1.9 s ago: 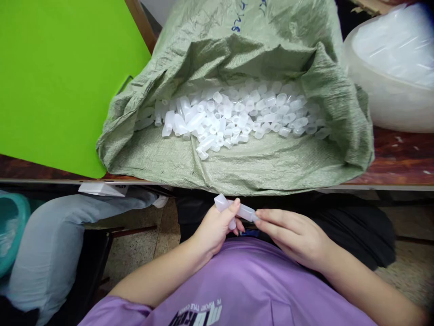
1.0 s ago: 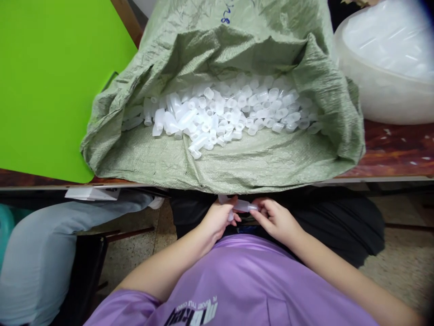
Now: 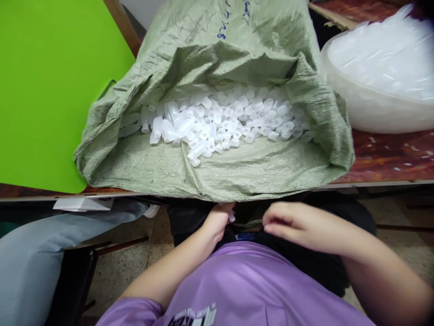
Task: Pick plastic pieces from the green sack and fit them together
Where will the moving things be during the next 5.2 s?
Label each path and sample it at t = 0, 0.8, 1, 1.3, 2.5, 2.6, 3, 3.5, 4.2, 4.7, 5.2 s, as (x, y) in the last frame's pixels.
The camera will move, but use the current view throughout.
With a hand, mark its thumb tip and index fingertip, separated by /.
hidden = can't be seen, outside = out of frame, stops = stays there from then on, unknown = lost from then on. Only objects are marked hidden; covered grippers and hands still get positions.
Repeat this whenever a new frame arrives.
small translucent plastic bottle: (231, 216) (241, 217) (240, 215) (240, 219) (240, 222) (240, 221) (240, 224) (241, 231) hidden hidden hidden
small translucent plastic cap: hidden (257, 222) (252, 220) (253, 221) (252, 223) (252, 222) (252, 225) (253, 233) hidden hidden hidden
small translucent plastic cap: hidden hidden hidden hidden hidden hidden hidden hidden hidden (284, 136) (276, 161)
left hand: (235, 199)/(235, 202) (237, 208)/(239, 205) (238, 205)/(240, 207) (239, 207)/(242, 215) (239, 208)/(239, 223) (238, 207)/(240, 223) (238, 211)/(239, 224) (242, 219)/(238, 231) (236, 211)/(237, 205) (163, 157)/(173, 153) (173, 126)/(156, 119)
right hand: (266, 225)/(266, 228) (260, 230)/(249, 222) (258, 231)/(249, 227) (255, 229)/(249, 223) (253, 224)/(251, 226) (250, 230)/(249, 220) (250, 229)/(251, 234) (248, 236)/(260, 243) (260, 214)/(259, 215) (275, 136)/(287, 131) (270, 164)/(273, 161)

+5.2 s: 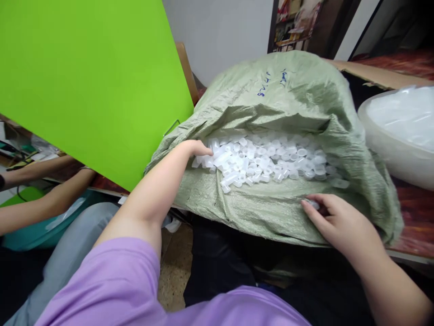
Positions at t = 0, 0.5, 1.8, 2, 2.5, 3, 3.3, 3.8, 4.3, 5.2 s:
handful of translucent plastic bottles: hidden (201, 165) (205, 176) (242, 227) (262, 285) (265, 280) (264, 283) (266, 292) (267, 276) (271, 256)
small translucent plastic cap: (311, 204) (313, 207) (317, 205) (288, 221) (285, 282) (291, 280) (289, 285) (297, 301) (290, 280) (278, 255)
left hand: (215, 155)/(202, 148) (209, 164)/(206, 156) (208, 186)/(203, 160) (238, 242)/(246, 190) (262, 321)/(283, 252) (267, 309)/(294, 259) (269, 306)/(299, 274) (272, 314)/(276, 294) (273, 299)/(274, 276) (266, 268)/(268, 258)
right hand: (304, 206)/(307, 203) (305, 210)/(308, 206) (310, 212)/(312, 197) (290, 232)/(284, 213) (294, 295)/(273, 279) (289, 295)/(283, 273) (291, 297)/(290, 291) (298, 309)/(295, 307) (296, 285)/(289, 277) (282, 259)/(278, 252)

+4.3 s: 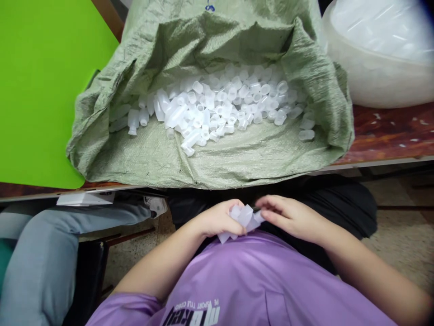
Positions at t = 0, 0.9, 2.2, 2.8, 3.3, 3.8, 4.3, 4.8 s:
handful of translucent plastic bottles: (240, 220) (243, 202) (232, 204) (234, 206) (234, 204) (233, 204) stops
small translucent plastic cap: (259, 216) (249, 200) hidden hidden hidden hidden hidden hidden
small translucent plastic cap: hidden hidden (259, 208) (249, 203) (248, 198) (246, 197) (241, 197) hidden
left hand: (246, 236)/(246, 218) (240, 213)/(241, 204) (235, 193)/(236, 192) (236, 190)/(233, 193) (232, 189)/(231, 190) (230, 190)/(228, 191) (230, 191)/(226, 192) (233, 193)/(229, 189)
right hand: (263, 218)/(258, 214) (252, 202)/(249, 197) (264, 216)/(263, 217) (251, 206)/(249, 207) (248, 204)/(248, 198) (244, 204)/(244, 197) (241, 198)/(240, 200) (278, 183)/(273, 183)

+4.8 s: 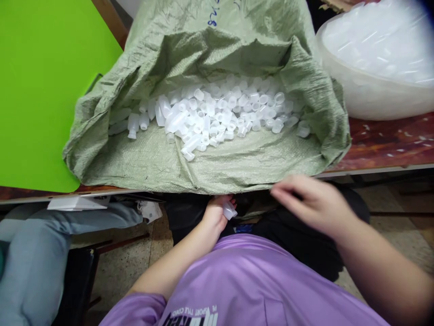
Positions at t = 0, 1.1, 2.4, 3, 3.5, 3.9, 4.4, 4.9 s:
handful of translucent plastic bottles: (229, 210) (231, 211) (231, 210) (230, 211) (231, 216) (235, 217) (240, 208) (240, 228)
small translucent plastic cap: (303, 131) (252, 208) (245, 205) (240, 207) hidden hidden hidden hidden
small translucent plastic cap: hidden hidden hidden hidden hidden (288, 122) (288, 153) (256, 227)
left hand: (231, 198)/(228, 195) (236, 197)/(235, 194) (234, 198)/(231, 195) (234, 198)/(230, 196) (238, 194)/(233, 199) (242, 221)/(241, 209) (252, 216)/(251, 205) (248, 236)/(247, 237)
right hand: (276, 189)/(271, 189) (254, 213)/(249, 206) (247, 206)/(245, 210) (241, 202)/(241, 217) (287, 190)/(282, 190) (283, 127)/(290, 116) (279, 160)/(273, 144) (259, 233)/(249, 230)

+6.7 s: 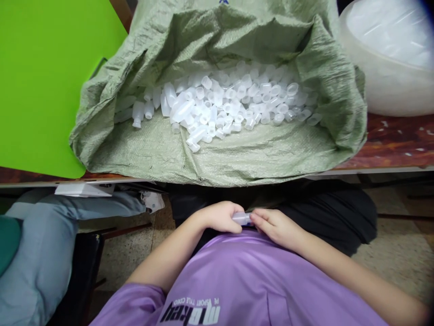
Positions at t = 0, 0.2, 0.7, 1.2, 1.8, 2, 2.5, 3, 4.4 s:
handful of translucent plastic bottles: hidden hidden hidden hidden hidden hidden hidden (160, 101) (125, 103)
left hand: (238, 231)/(239, 225) (238, 232)/(239, 226) (239, 235)/(237, 229) (247, 217)/(238, 189) (231, 224)/(241, 198) (193, 166)/(199, 157) (165, 91)/(146, 87) (174, 107)/(158, 93) (138, 107)/(134, 109)
right hand: (251, 221)/(249, 222) (250, 226)/(245, 218) (247, 228)/(258, 230) (253, 197)/(251, 194) (302, 136)/(301, 126) (281, 119)/(286, 113) (279, 116)/(282, 109) (275, 118)/(276, 116) (272, 122)/(273, 120)

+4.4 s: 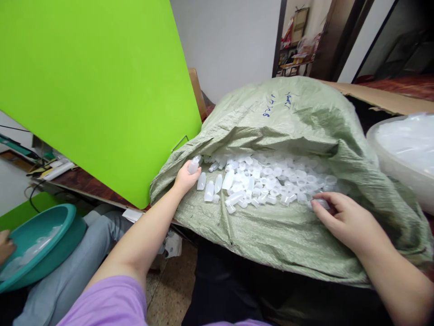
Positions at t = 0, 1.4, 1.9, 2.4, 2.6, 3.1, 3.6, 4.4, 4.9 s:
handful of translucent plastic bottles: (194, 165) (276, 297) outside (268, 299) (265, 297) outside outside outside outside
small translucent plastic cap: (320, 204) hidden hidden hidden hidden (307, 297) (301, 316) outside (301, 317)
left hand: (201, 169)/(197, 168) (285, 297)/(280, 286) outside (279, 324)/(282, 304) outside/(284, 318) outside outside outside outside
right hand: (312, 205)/(313, 202) (295, 305)/(290, 285) outside outside outside/(279, 312) (303, 313)/(294, 280) outside/(292, 305) (309, 318)/(307, 325) (307, 316)/(302, 319)

